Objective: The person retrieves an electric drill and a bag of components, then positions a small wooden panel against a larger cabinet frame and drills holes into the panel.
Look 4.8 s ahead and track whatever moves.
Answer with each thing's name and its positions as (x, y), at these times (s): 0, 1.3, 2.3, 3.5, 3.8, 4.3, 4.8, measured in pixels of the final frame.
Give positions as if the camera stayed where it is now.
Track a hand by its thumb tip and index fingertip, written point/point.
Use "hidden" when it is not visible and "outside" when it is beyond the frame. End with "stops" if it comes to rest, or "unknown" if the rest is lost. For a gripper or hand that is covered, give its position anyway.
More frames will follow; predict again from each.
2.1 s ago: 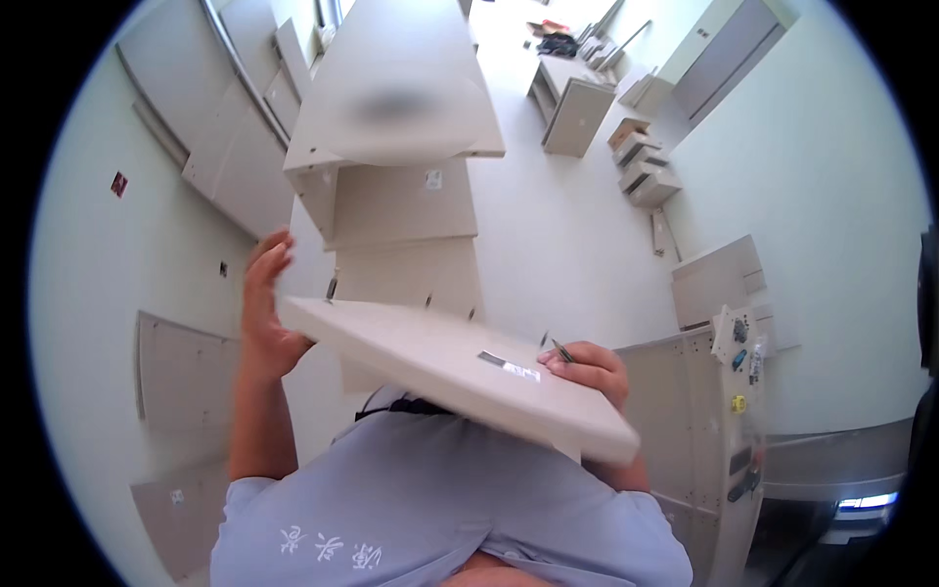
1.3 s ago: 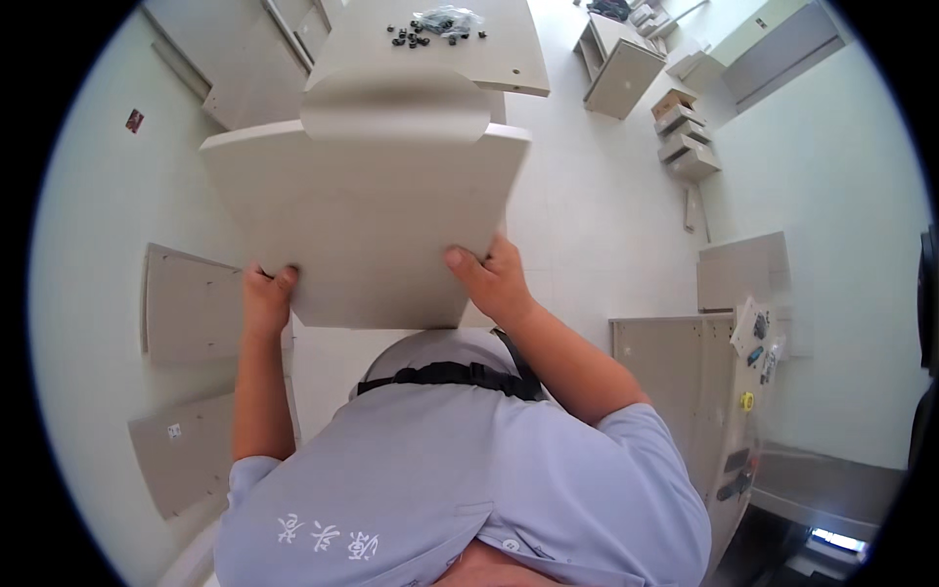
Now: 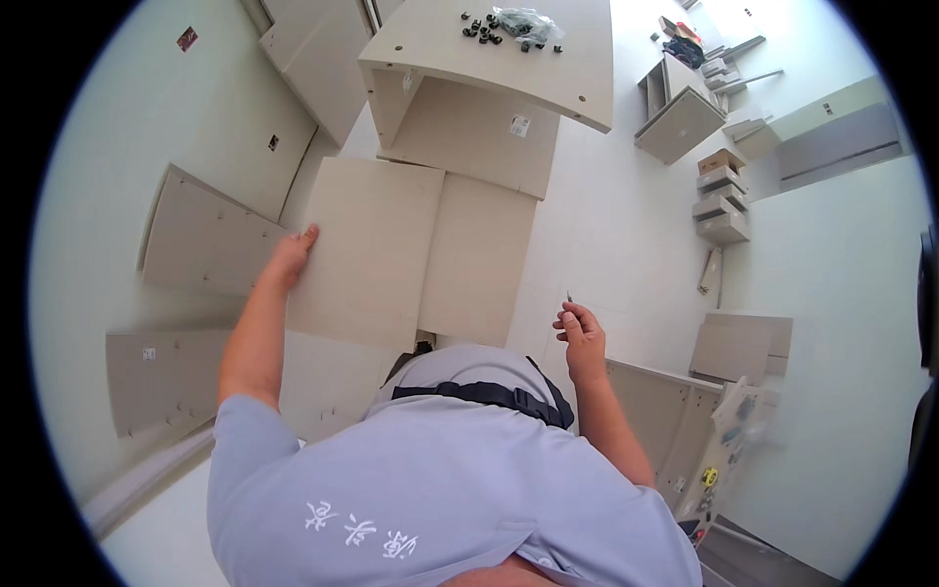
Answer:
small wooden panel: (367, 249) (415, 258) (422, 250) (431, 215) stops
small dark drill bit: (569, 299) (606, 362) hidden hidden hidden (683, 474) (690, 483)
left hand: (314, 224)/(316, 239) (386, 247)/(362, 219) (424, 232)/(406, 199) (426, 197)/(408, 170) (420, 196)/(406, 174) (430, 165)/(423, 148) (542, 340)/(543, 332)
right hand: (567, 313)/(563, 305) (609, 372)/(602, 364) (605, 378)/(598, 372) (590, 397)/(587, 391) (587, 453)/(591, 449) (674, 474)/(677, 470) (679, 485)/(687, 483)

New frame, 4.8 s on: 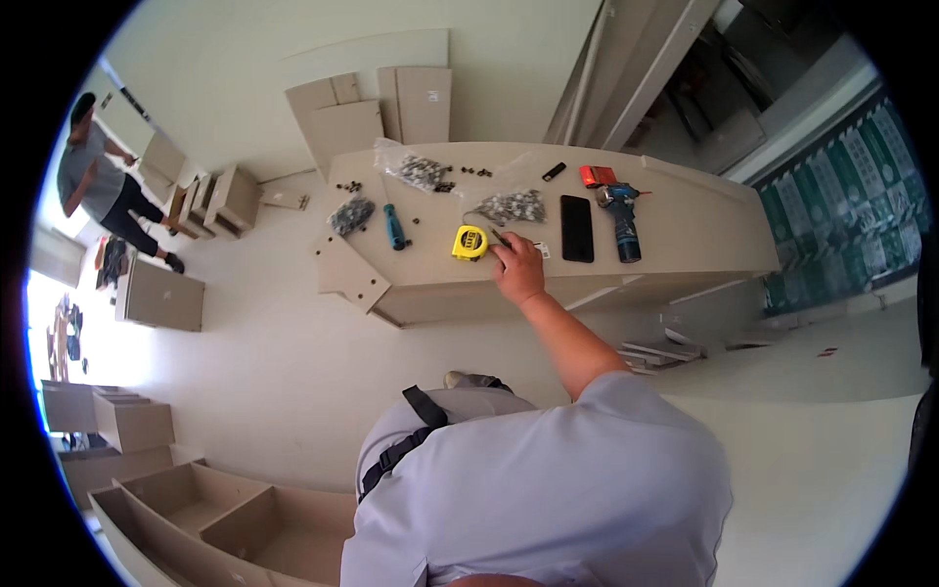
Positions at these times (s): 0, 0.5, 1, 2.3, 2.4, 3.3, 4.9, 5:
tan fabric tool pouch: hidden hidden hidden (108, 257) (108, 257) (108, 257) (104, 266) (93, 275)
left hand: (376, 491)/(371, 483) (347, 509)/(350, 508) (307, 503)/(312, 505) (134, 445)/(138, 449) (117, 436)/(121, 439) (88, 383)/(91, 387) (82, 295)/(83, 291) (86, 286)/(86, 278)
right hand: (504, 260)/(499, 246) (330, 334)/(318, 334) (222, 384)/(220, 382) (129, 332)/(133, 330) (141, 332)/(146, 331) (103, 289)/(105, 290) (107, 268)/(109, 266) (97, 275)/(98, 274)

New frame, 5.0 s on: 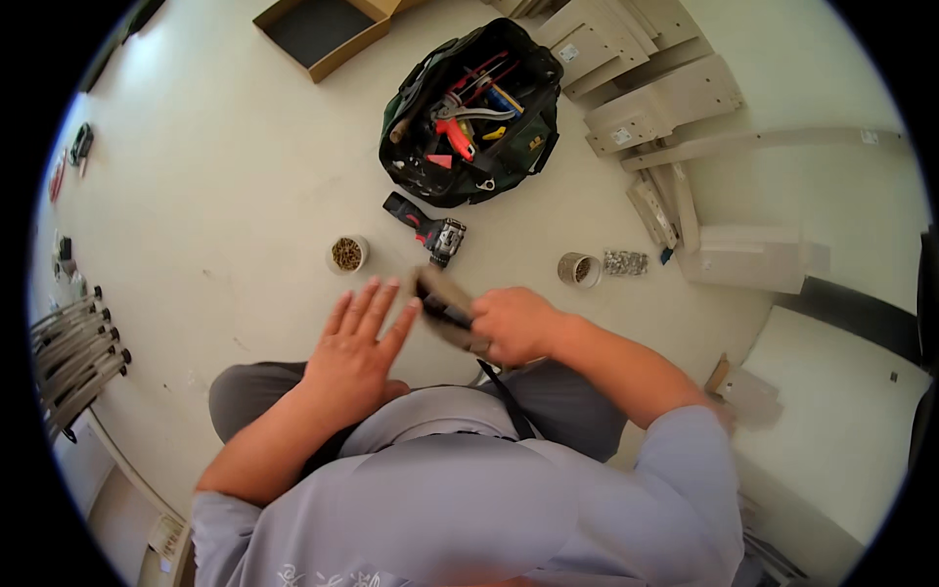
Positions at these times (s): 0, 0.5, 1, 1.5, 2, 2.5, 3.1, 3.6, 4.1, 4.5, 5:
tan fabric tool pouch: (448, 310) (386, 372) (411, 385) (401, 416) (368, 398) (581, 523) outside outside outside outside outside
black and red cordless drill: (428, 230) (429, 231) (433, 231) (590, 412) outside outside outside outside outside outside hidden
left hand: (393, 373)/(405, 315) (361, 400)/(366, 389) (372, 413)/(381, 403) (366, 424)/(352, 417) (314, 396)/(306, 362) (586, 512)/(587, 490) outside outside outside outside outside
right hand: (488, 349)/(490, 338) (437, 243)/(461, 223) (436, 244)/(451, 239) (596, 432)/(605, 411) outside outside outside outside outside outside outside

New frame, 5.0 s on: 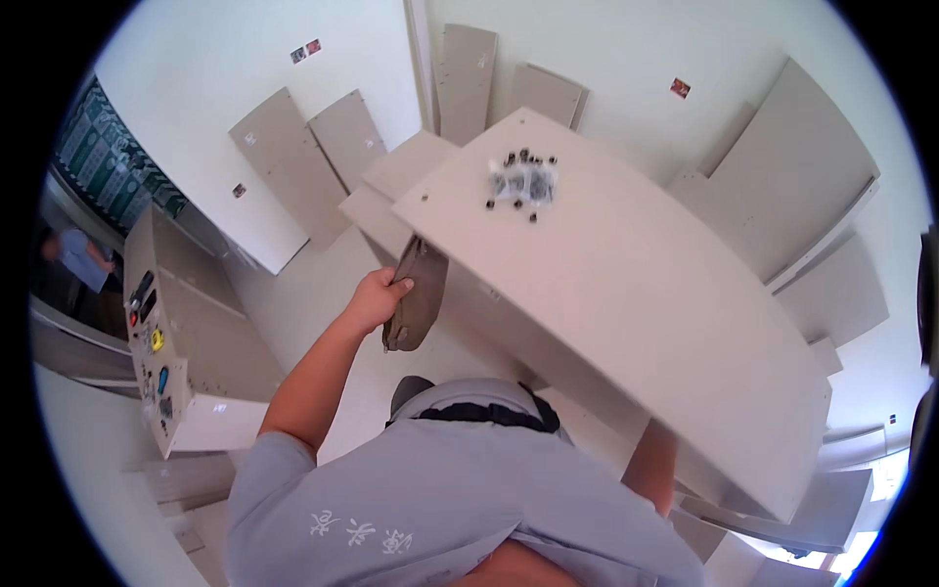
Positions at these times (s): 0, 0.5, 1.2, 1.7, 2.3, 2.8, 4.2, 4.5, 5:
tan fabric tool pouch: (415, 293) (448, 274) (490, 251) (482, 258) (475, 244) (474, 253) (475, 248) (470, 251) (463, 253)
left hand: (409, 283)/(410, 285) (509, 252)/(512, 249) (466, 264)/(464, 255) (458, 281)/(453, 276) (441, 268)/(448, 268) (432, 289)/(440, 288) (442, 298)/(451, 271) (440, 296)/(447, 283) (434, 241)/(437, 218)
right hand: (661, 374)/(677, 365) (642, 371)/(664, 368) (594, 288)/(622, 278) (549, 287)/(576, 268) (484, 274)/(501, 244) (477, 280)/(498, 254) (490, 279)/(501, 271) (484, 281)/(498, 272) (505, 313)/(514, 299)

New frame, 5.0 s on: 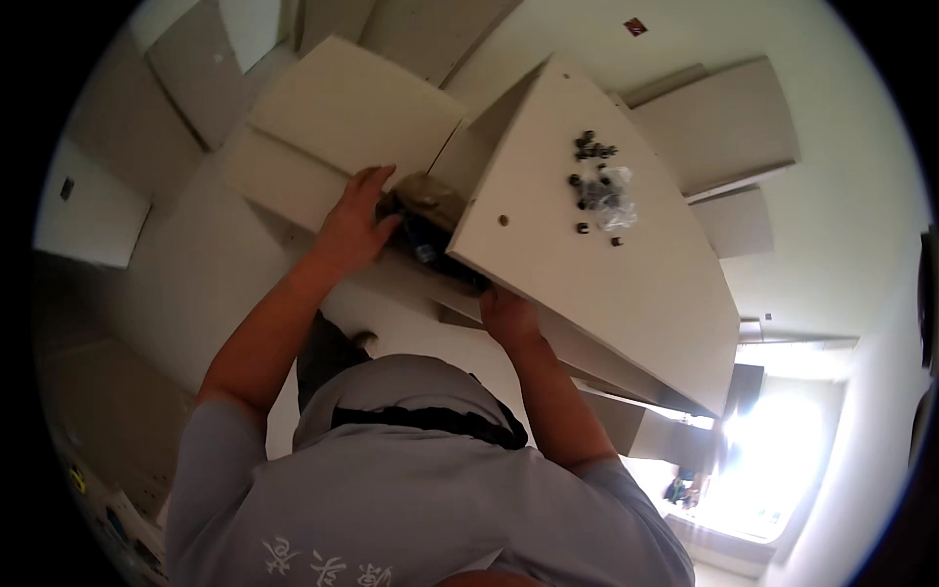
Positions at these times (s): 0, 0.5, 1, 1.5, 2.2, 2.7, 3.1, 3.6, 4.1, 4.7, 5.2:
tan fabric tool pouch: (430, 227) (440, 303) (524, 382) (641, 444) (752, 363) (736, 358) (732, 360) (732, 356) (730, 355) (729, 352) (732, 359)
left hand: (394, 218)/(396, 183) (390, 261)/(402, 248) (482, 345)/(486, 331) (615, 422)/(611, 413) (755, 338)/(756, 334) (748, 331)/(757, 327) (729, 361)/(743, 354) (732, 356)/(737, 352) (720, 360)/(728, 357) (730, 352)/(734, 340) (720, 367)/(727, 358)
right hand: (488, 293)/(492, 273) (503, 324)/(492, 305) (581, 410)/(581, 393) (677, 449)/(678, 452) (760, 374)/(767, 367) (734, 372)/(739, 364) (728, 379)/(733, 368) (726, 375)/(738, 357) (732, 372)/(733, 366) (731, 371)/(751, 352) (726, 372)/(749, 357)

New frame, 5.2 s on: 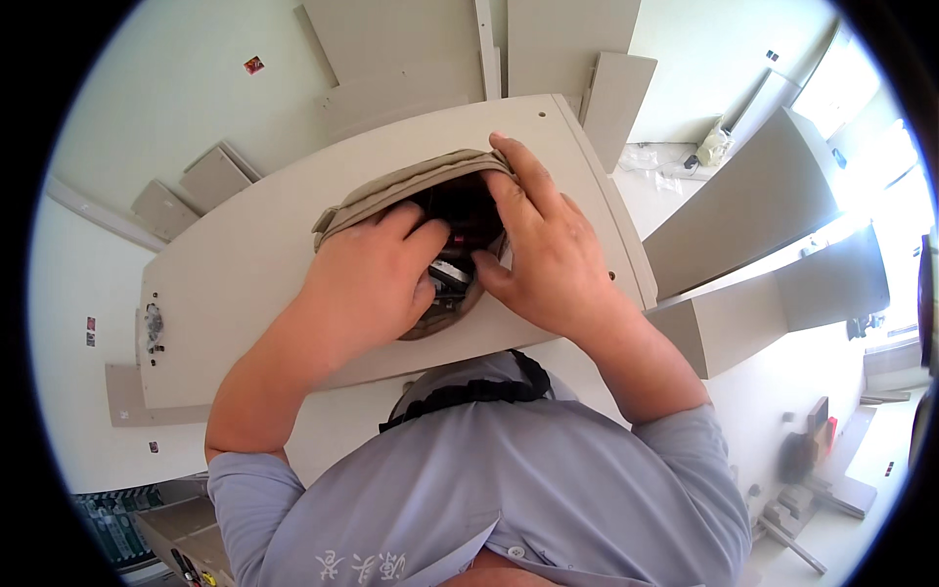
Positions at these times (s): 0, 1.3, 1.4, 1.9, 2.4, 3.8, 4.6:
tan fabric tool pouch: (433, 235) (416, 243) (413, 241) (410, 239) (414, 236) (416, 246) (440, 240)
left hand: (419, 278)/(429, 243) (407, 319)/(422, 283) (418, 330)/(428, 284) (453, 327)/(440, 247) (440, 327)/(436, 265) (438, 328)/(437, 274) (432, 248)/(436, 178)
right hand: (493, 252)/(491, 172) (496, 216)/(476, 176) (489, 220)/(468, 183) (498, 224)/(475, 199) (490, 207)/(474, 180) (516, 220)/(482, 199) (514, 223)/(526, 206)

